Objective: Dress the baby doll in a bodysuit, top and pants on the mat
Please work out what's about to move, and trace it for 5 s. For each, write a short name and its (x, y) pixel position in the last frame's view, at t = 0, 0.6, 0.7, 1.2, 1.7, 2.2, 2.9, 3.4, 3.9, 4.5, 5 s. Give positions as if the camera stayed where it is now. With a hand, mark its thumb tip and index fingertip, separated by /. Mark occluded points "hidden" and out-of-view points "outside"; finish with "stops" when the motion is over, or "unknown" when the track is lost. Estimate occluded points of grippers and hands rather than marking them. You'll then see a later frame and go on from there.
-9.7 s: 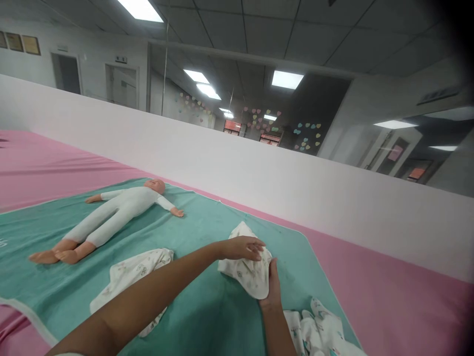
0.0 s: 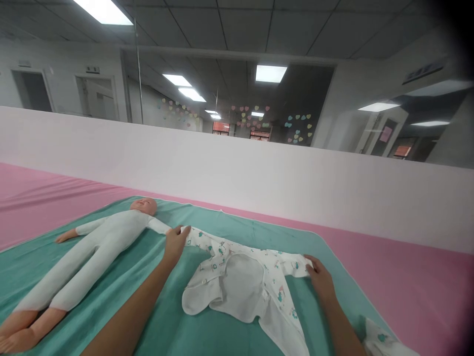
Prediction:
white baby top with teal print: (243, 281) (243, 280) (243, 279) (243, 278) (244, 280) (244, 285) (244, 293) (241, 292) (245, 287) stops
left hand: (190, 227)/(187, 237) (204, 248)/(209, 239) (205, 250)/(209, 242) (197, 246)/(197, 240) (201, 295)/(193, 289) (187, 283)/(184, 290) (166, 284)/(170, 277) (212, 295)/(218, 295) (235, 267)/(236, 257) (233, 255)/(234, 249) (240, 261)/(244, 250)

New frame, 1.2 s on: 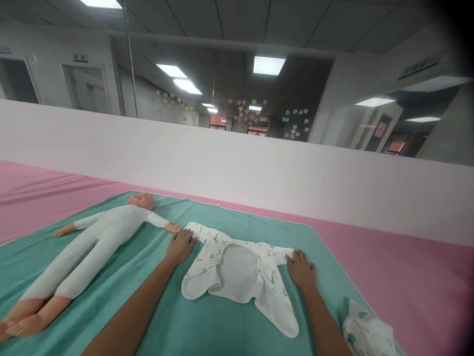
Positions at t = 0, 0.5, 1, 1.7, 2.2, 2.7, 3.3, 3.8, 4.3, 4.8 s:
white baby top with teal print: (239, 268) (239, 269) (240, 273) (240, 281) (237, 280) (241, 275) (239, 272) (238, 274) (237, 272) (239, 270)
left hand: (195, 239)/(195, 234) (199, 283)/(192, 278) (186, 272)/(183, 279) (166, 274)/(170, 267) (210, 283)/(216, 283) (231, 258)/(232, 248) (229, 247)/(230, 242) (236, 252)/(240, 242) (234, 251)/(238, 243) (230, 277)/(231, 261)
right hand: (290, 258)/(295, 252) (283, 286)/(280, 286) (294, 295)/(293, 295) (306, 297)/(303, 292) (256, 303)/(255, 282) (255, 265)/(255, 253) (259, 251)/(252, 241) (242, 251)/(239, 241) (240, 261)/(245, 248) (236, 293)/(243, 272)

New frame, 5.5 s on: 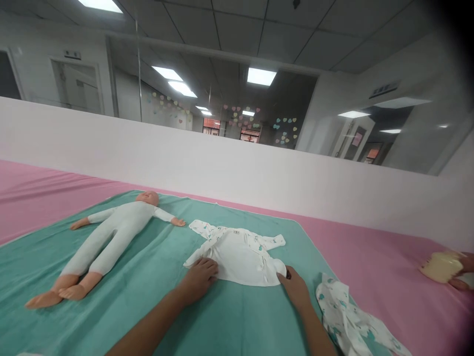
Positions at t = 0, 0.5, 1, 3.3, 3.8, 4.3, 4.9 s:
baby doll in white bodysuit: (129, 219) (129, 219) (129, 219) (135, 223) (226, 244) (240, 243) (262, 244)
white baby top with teal print: (238, 255) (237, 256) (237, 255) (253, 259) (253, 259) (253, 259) (220, 257)
left hand: (216, 277)/(220, 274) (216, 277)/(213, 278) (218, 276)/(219, 276) (113, 238)/(128, 226) (214, 276)/(205, 246) (231, 255)/(228, 246) (215, 241)/(215, 239)
right hand: (282, 271)/(282, 269) (282, 280)/(279, 276) (262, 278)/(253, 267) (151, 221)/(145, 223) (249, 241)/(234, 240) (262, 243)/(251, 239) (280, 246)/(272, 242)

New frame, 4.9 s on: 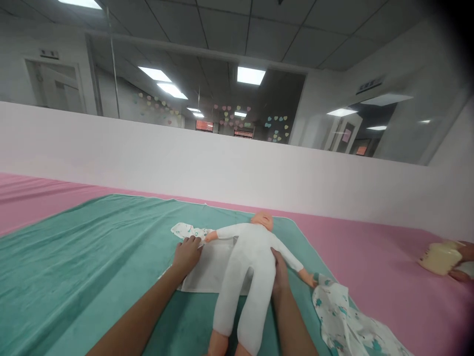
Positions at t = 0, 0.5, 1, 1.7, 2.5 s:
baby doll in white bodysuit: (253, 247) (248, 249) (243, 250) (219, 251) (217, 252)
white baby top with teal print: (213, 264) (206, 259) (200, 259) (205, 232) (260, 267)
left hand: (200, 248)/(201, 244) (190, 233)/(191, 240) (201, 236)/(202, 232) (203, 230)/(206, 230) (207, 251)/(207, 237)
right hand: (272, 249)/(264, 245) (267, 249)/(260, 247) (258, 249)/(254, 245) (230, 255)/(231, 251) (233, 250)/(231, 249)

